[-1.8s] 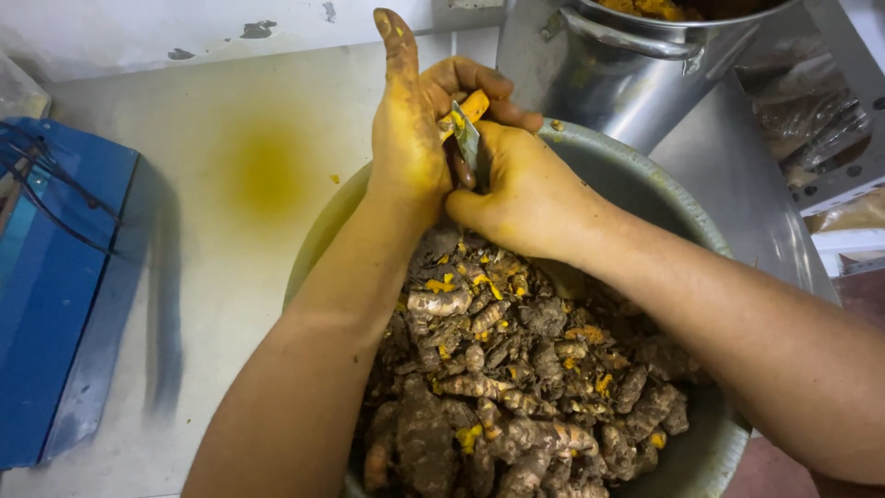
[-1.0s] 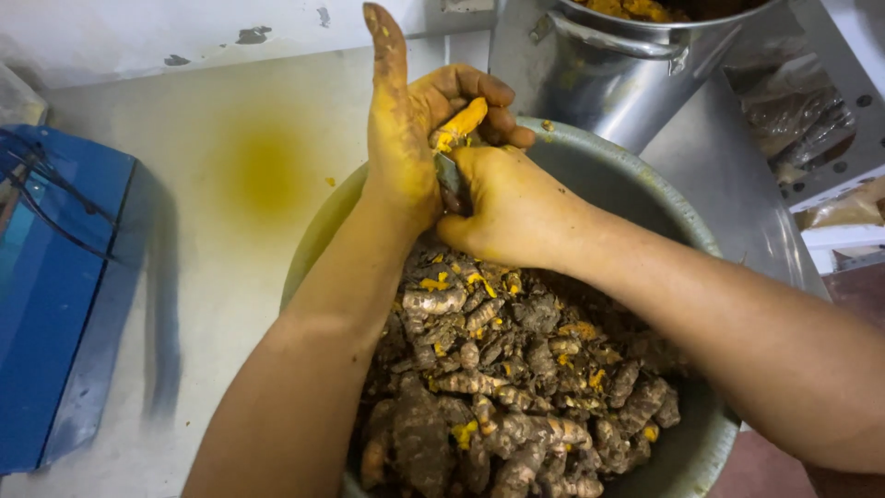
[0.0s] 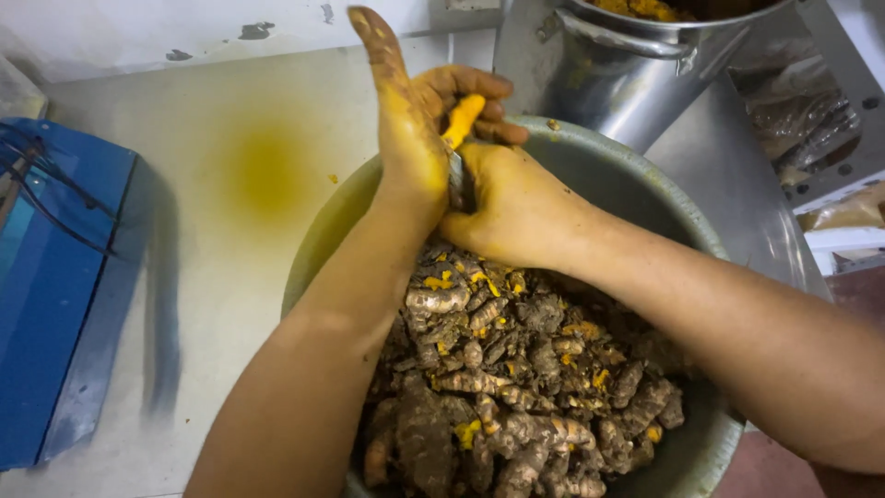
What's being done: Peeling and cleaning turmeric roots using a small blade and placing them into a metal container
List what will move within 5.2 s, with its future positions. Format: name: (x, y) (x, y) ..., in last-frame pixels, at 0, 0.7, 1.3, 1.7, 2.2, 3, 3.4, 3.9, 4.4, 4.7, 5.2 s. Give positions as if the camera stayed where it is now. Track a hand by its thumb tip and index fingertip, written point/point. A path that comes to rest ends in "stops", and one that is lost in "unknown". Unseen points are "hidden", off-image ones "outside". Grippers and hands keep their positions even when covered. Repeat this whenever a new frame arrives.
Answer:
small knife: (456, 174) (460, 156) (507, 98) (544, 68) (516, 79) (473, 96) (468, 93) (481, 74) hidden hidden hidden
slender peeled turmeric root: (463, 120) (455, 112) (440, 90) (483, 73) (436, 54) (475, 77) (472, 78) (468, 75) (455, 66) (455, 63) (433, 179)
left hand: (355, 30)/(499, 91) (350, 22)/(464, 89) (297, 9)/(433, 54) (449, 21)/(543, 31) (442, 38)/(456, 60) (462, 68)/(470, 86) (459, 67)/(471, 97) (466, 75)/(469, 96) (475, 71)/(474, 93) (476, 69)/(475, 92) (446, 197)/(453, 148)
right hand: (440, 221)/(455, 208) (462, 211)/(462, 194) (459, 151)/(487, 97) (484, 88)/(491, 67) (518, 61)/(474, 53) (470, 106)/(473, 24) (468, 105)/(470, 30) (484, 90)/(468, 44) (494, 77)/(469, 58) (492, 82)/(472, 60) (469, 130)/(466, 92)

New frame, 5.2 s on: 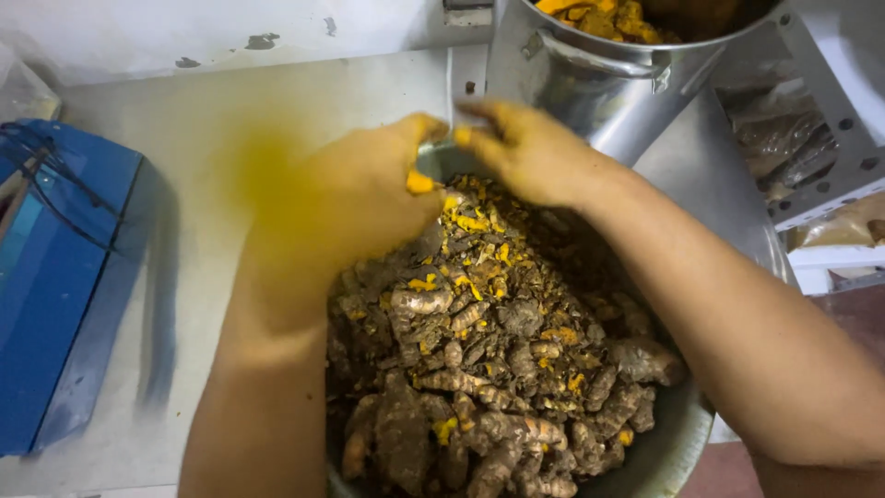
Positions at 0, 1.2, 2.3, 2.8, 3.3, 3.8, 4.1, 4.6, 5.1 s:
small knife: hidden (528, 198) (517, 170) (503, 95) (486, 74) (481, 78) (476, 91) (471, 95) (467, 99)
stubby knobbly turmeric root: hidden hidden (476, 199) (481, 161) (465, 133) (467, 119) (462, 115) (457, 113) (452, 100)
left hand: (431, 200)/(441, 154) (602, 212)/(569, 206) (464, 203)/(455, 199) (474, 146)/(471, 124) (455, 98)/(469, 93) (457, 89)/(475, 90) (454, 87)/(464, 76) (450, 87)/(457, 76) (431, 74)/(442, 90)
right hand: (458, 138)/(458, 102) (470, 196)/(484, 187) (520, 199)/(493, 170) (499, 122)/(478, 117) (446, 186)/(500, 89) (446, 160)/(505, 98) (441, 159)/(505, 119) stops

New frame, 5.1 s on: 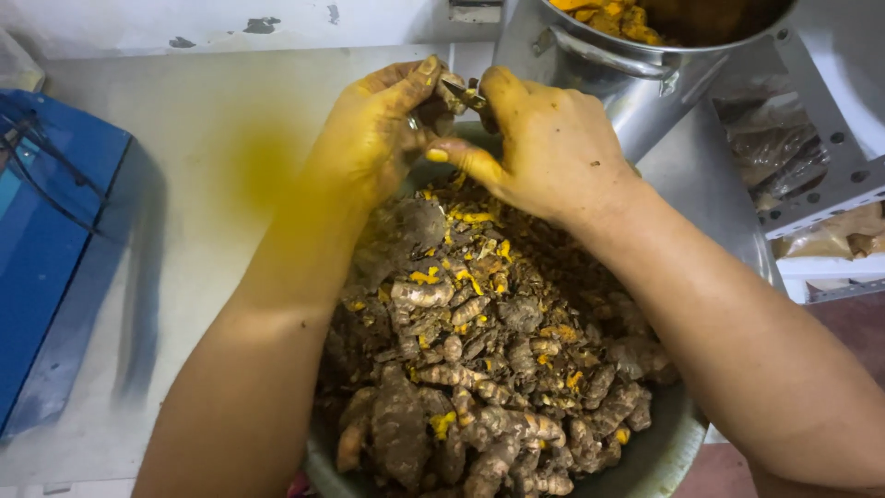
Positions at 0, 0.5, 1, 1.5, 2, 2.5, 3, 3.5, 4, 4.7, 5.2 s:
small knife: (466, 94) (473, 92) (452, 130) (483, 150) (459, 188) (480, 176) (425, 126) (418, 92) (423, 63) (442, 37) (450, 71)
stubby knobbly turmeric root: (451, 94) (461, 102) (459, 120) (446, 92) (457, 114) (430, 87) (440, 87) (435, 80) (443, 67) (446, 71) (437, 70)
left hand: (431, 67)/(441, 84) (444, 84)/(443, 91) (458, 84)/(468, 93) (440, 101)/(440, 57) (464, 112)/(467, 89) (438, 73)/(432, 56) (431, 78)/(437, 51) (422, 70)/(439, 69) (419, 78)/(434, 46) (419, 67)/(419, 43) (424, 66)/(438, 46)
right hand: (436, 149)/(502, 113) (447, 135)/(509, 118) (448, 152)/(491, 130) (459, 176)/(468, 149) (512, 227)/(508, 195) (533, 212)/(514, 177) (452, 151)/(468, 62) (443, 127)/(450, 47) (451, 104)/(447, 30) (469, 93)/(442, 58) (480, 112)/(474, 27)

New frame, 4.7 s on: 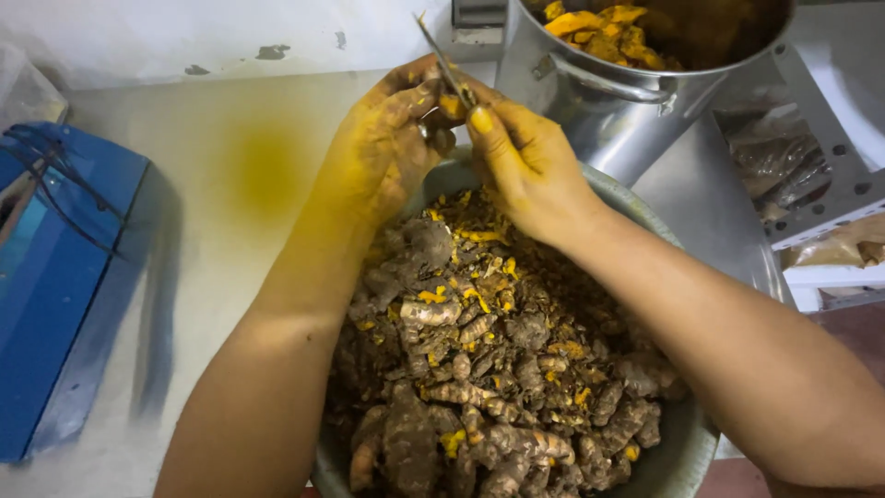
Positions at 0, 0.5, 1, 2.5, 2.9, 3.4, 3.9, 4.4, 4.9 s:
small knife: (447, 69) (455, 100) (438, 135) (441, 104) (460, 102) (455, 82) (455, 102) (438, 129) (434, 134)
left hand: (424, 97)/(425, 74) (429, 97)/(442, 77) (434, 91)/(449, 78) (439, 92)/(445, 84) (446, 99)/(454, 82) (451, 101)/(461, 86) (433, 98)/(444, 84) (435, 88)/(451, 72) (428, 87)/(453, 68)
right hand: (473, 121)/(447, 88) (484, 138)/(477, 59) (459, 161)/(471, 53) (468, 134)/(469, 50) (468, 128)/(485, 47) (477, 119)/(464, 61) (476, 132)/(484, 46) (467, 156)/(471, 52) (465, 157)/(469, 54)

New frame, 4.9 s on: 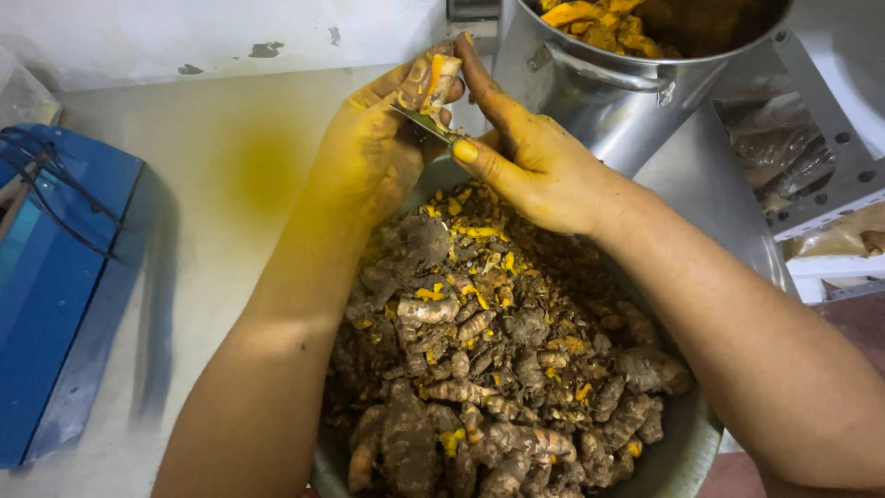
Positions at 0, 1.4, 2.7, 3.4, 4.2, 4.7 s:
small knife: (426, 125) (443, 107) (446, 96) (453, 87) (461, 62) (450, 92)
stubby knobbly turmeric root: (440, 83) (440, 86) (460, 74) (457, 85) (463, 101) (453, 86)
left hand: (420, 76)/(445, 56) (424, 91)/(436, 65) (442, 95)/(449, 67) (437, 95)/(452, 73) (453, 108)/(462, 86) (435, 94)/(446, 80)
right hand: (459, 148)/(462, 42) (457, 131)/(465, 32) (470, 125)/(488, 19) (471, 116)/(473, 29) (483, 102)/(473, 49) (473, 123)/(477, 39)

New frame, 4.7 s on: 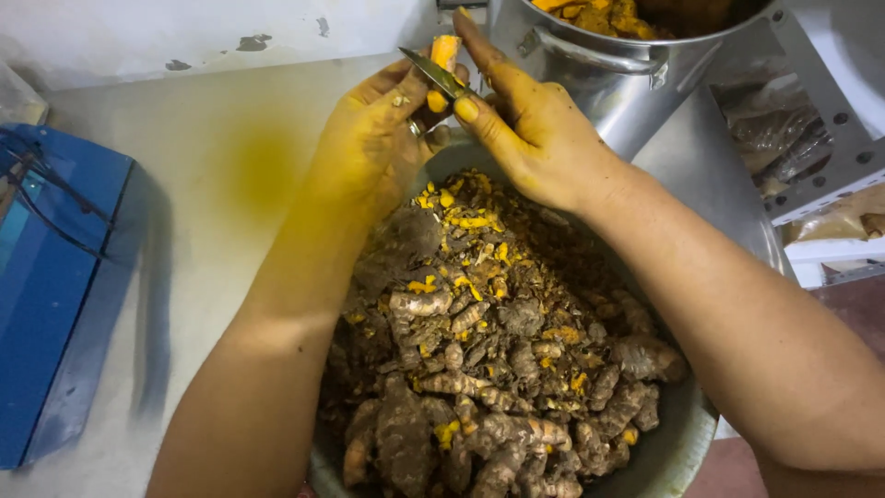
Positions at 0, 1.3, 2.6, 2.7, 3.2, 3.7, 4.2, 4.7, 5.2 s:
small knife: (438, 76) (432, 74) (417, 93) (417, 94) (416, 89) (425, 77) (438, 48) (436, 54) (451, 63)
left hand: (423, 79)/(434, 64) (426, 82)/(434, 69) (406, 91)/(433, 61) (406, 93)/(427, 62) (422, 94)/(440, 58) (425, 91)/(440, 72) (437, 90)/(450, 65) (440, 88)/(447, 72) (421, 75)/(441, 75)
right hand: (463, 108)/(465, 20) (456, 104)/(452, 21) (448, 119)/(447, 24) (446, 119)/(445, 23) (442, 120)/(454, 19) (455, 112)/(450, 24) (462, 90)/(450, 29) (459, 93)/(449, 34) (476, 97)/(469, 29)

